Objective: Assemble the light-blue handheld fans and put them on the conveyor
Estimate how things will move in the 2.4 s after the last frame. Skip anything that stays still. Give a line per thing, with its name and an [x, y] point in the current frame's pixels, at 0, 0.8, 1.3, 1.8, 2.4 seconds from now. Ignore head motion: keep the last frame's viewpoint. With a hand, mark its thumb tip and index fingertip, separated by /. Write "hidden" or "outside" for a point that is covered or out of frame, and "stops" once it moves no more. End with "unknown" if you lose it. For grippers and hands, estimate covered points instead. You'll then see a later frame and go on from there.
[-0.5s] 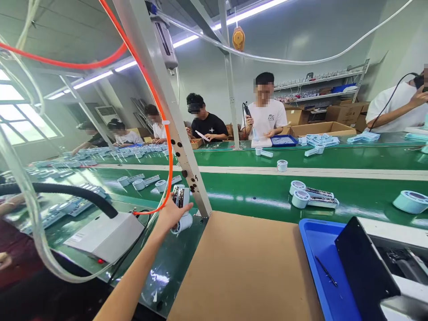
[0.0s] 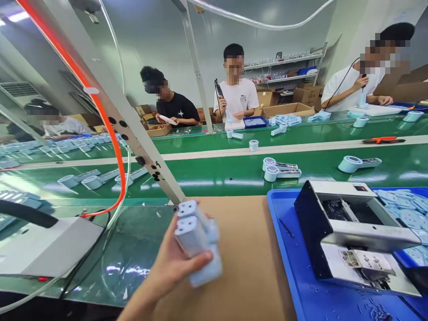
pair of light-blue fan bodies: [196, 241] [283, 278] [283, 270] [290, 274] [283, 273]
light-blue end cap: hidden [285, 256] [302, 239] [287, 255] [282, 255]
light-blue end cap: hidden [314, 259] [336, 256] [313, 250] [335, 259]
left hand: [211, 248]/[198, 209] [308, 316]/[282, 248] [323, 318]/[278, 241] outside/[281, 240] [320, 313]/[284, 262]

